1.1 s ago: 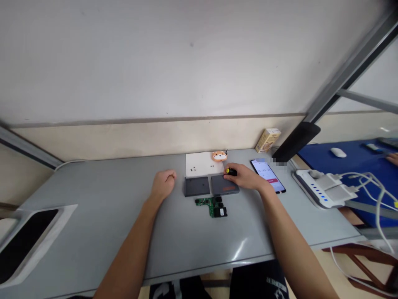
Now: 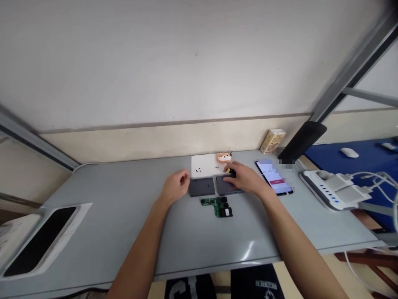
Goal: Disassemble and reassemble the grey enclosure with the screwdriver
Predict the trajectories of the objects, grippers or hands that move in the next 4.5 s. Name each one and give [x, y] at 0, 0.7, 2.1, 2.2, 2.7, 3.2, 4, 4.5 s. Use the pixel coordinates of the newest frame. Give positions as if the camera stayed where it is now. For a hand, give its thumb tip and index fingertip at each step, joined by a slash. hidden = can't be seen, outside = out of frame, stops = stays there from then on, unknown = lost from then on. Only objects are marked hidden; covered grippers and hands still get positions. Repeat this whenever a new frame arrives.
black and yellow screwdriver: [231, 171] [235, 189] [216, 186] [216, 189] [248, 167] [240, 166] [241, 162] [237, 163]
green circuit board: [219, 206] [219, 206] [205, 185] [204, 186] [207, 186] [207, 186] [210, 188] [211, 188]
left hand: [186, 180]/[187, 182] [190, 178]/[186, 187] [190, 185]/[193, 184] [189, 185]/[192, 184] [208, 189]/[206, 178] [211, 196]/[211, 178] [214, 197]/[214, 182] [215, 197]/[214, 182]
right hand: [226, 179]/[225, 174] [228, 191]/[224, 189] [209, 192]/[208, 185] [209, 195]/[208, 186] [253, 157]/[246, 153] [252, 152]/[242, 160] [248, 151]/[240, 159] [244, 154]/[238, 161]

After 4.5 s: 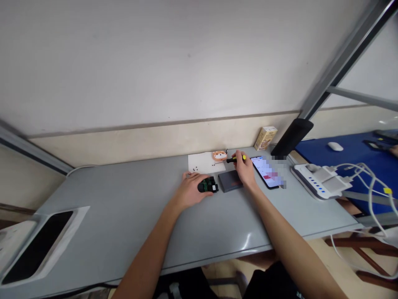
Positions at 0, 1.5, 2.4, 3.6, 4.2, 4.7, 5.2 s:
black and yellow screwdriver: [233, 159] [229, 166] [228, 168] [223, 172] [218, 166] stops
left hand: [212, 193]/[211, 179] [204, 178]/[205, 180] [210, 191]/[212, 176] stops
right hand: [239, 150]/[233, 158] [234, 154]/[230, 163] [231, 155]/[229, 166] [221, 161]/[221, 171] [214, 156]/[214, 163] [221, 151]/[220, 156] [222, 151]/[222, 157]

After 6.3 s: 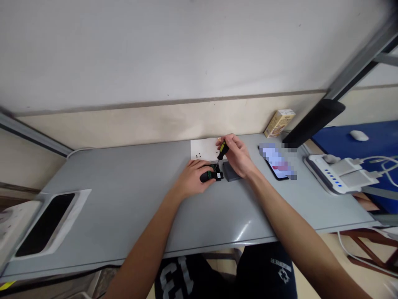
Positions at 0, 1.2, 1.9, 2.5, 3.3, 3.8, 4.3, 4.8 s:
black and yellow screwdriver: [223, 152] [228, 154] [229, 150] [230, 147] [237, 140] [228, 143] [223, 147] [220, 151]
left hand: [214, 179]/[215, 173] [215, 178]/[215, 174] [216, 178]/[216, 173] [216, 179]/[216, 173] [201, 163]/[206, 163] [199, 163]/[200, 158] [199, 164]/[201, 163] [193, 166]/[198, 167]
right hand: [228, 137]/[226, 142] [226, 142]/[231, 147] [236, 133]/[229, 141] [238, 131]/[227, 142] [245, 129]/[238, 136] [241, 130]/[231, 138] [234, 133]/[225, 141] [227, 138]/[222, 145]

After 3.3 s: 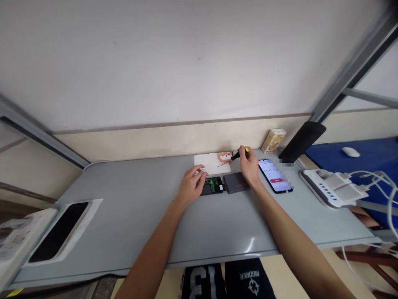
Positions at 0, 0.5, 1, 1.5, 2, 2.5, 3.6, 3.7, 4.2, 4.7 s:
black and yellow screwdriver: [236, 155] [228, 158] [223, 161] [222, 164] [220, 165] [207, 166] [211, 163] stops
left hand: [204, 176]/[208, 175] [203, 175]/[204, 170] [203, 177]/[204, 176] [197, 178]/[202, 179] [197, 181]/[205, 181] [199, 181]/[205, 182] [201, 180]/[204, 182] stops
right hand: [242, 146]/[237, 152] [238, 147]/[231, 154] [233, 149]/[226, 156] [227, 153]/[223, 159] [226, 155]/[222, 161] [205, 157]/[206, 163] [208, 155]/[213, 160] [206, 155]/[212, 161] [213, 149]/[215, 158] [210, 151]/[214, 160]

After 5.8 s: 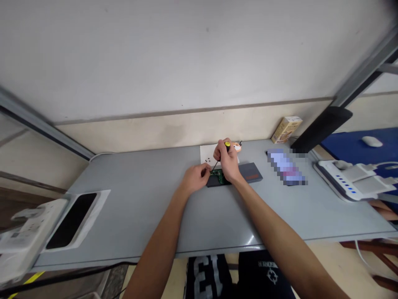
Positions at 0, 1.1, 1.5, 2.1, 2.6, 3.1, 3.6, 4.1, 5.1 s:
black and yellow screwdriver: [221, 154] [220, 154] [224, 153] [222, 155] [223, 156] [224, 156] [226, 155] [226, 155] [231, 153]
right hand: [220, 140]/[223, 150] [229, 137]/[222, 144] [233, 136]/[223, 143] [230, 136]/[223, 143] [224, 140]/[224, 150] [227, 138]/[227, 150] [230, 136]/[229, 149] [228, 137]/[228, 150] [243, 131]/[238, 146]

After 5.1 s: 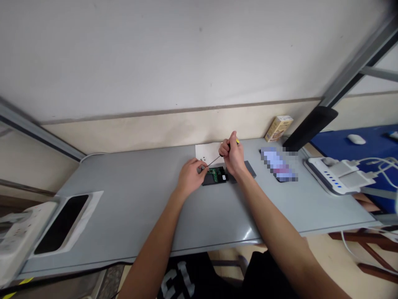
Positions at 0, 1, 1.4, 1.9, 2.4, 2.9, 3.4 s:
black and yellow screwdriver: [225, 152] [223, 154] [223, 154] [218, 156] [210, 151] [213, 154] [218, 155]
right hand: [236, 130]/[232, 145] [227, 133]/[227, 147] [226, 134]/[227, 147] [217, 138]/[220, 150] [202, 140]/[209, 149] [215, 139]/[216, 144] [218, 138]/[222, 146]

